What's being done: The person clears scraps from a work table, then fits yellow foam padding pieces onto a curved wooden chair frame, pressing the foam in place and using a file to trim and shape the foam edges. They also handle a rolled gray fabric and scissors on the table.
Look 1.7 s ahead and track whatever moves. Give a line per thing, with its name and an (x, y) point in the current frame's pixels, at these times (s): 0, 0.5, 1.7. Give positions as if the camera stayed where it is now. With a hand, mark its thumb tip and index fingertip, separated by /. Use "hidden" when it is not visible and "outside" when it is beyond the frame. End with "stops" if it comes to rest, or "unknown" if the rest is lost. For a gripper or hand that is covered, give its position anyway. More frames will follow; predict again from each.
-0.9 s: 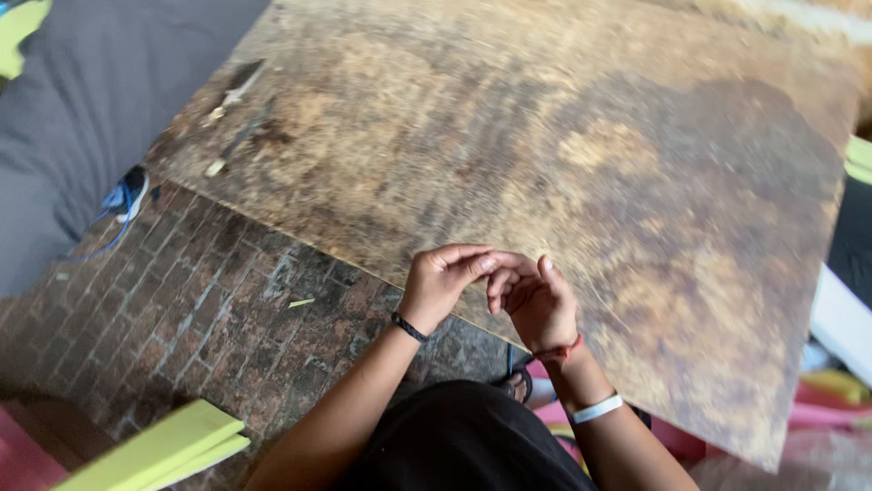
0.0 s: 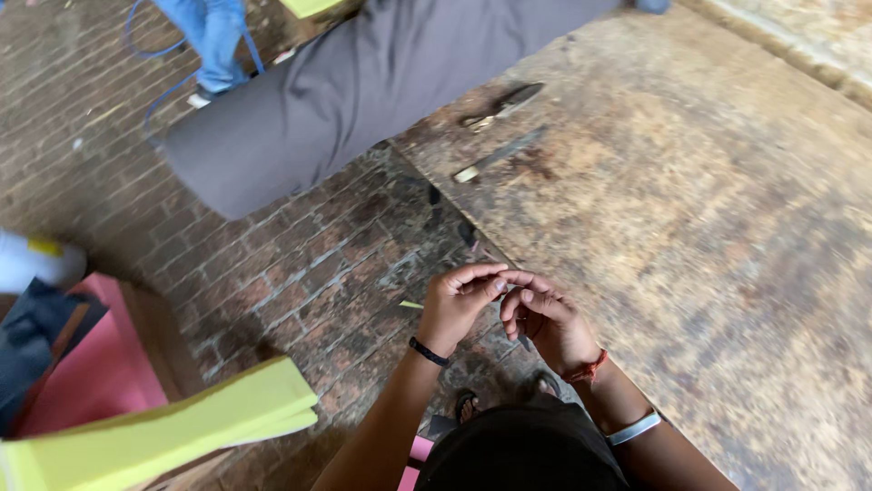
small dark fabric scrap: (522, 327) hidden (65, 356)
left hand: (500, 282)/(503, 268) (377, 226)/(376, 215) (74, 331)/(71, 324)
right hand: (526, 290)/(501, 279) (386, 223)/(379, 224) (216, 288)/(232, 287)

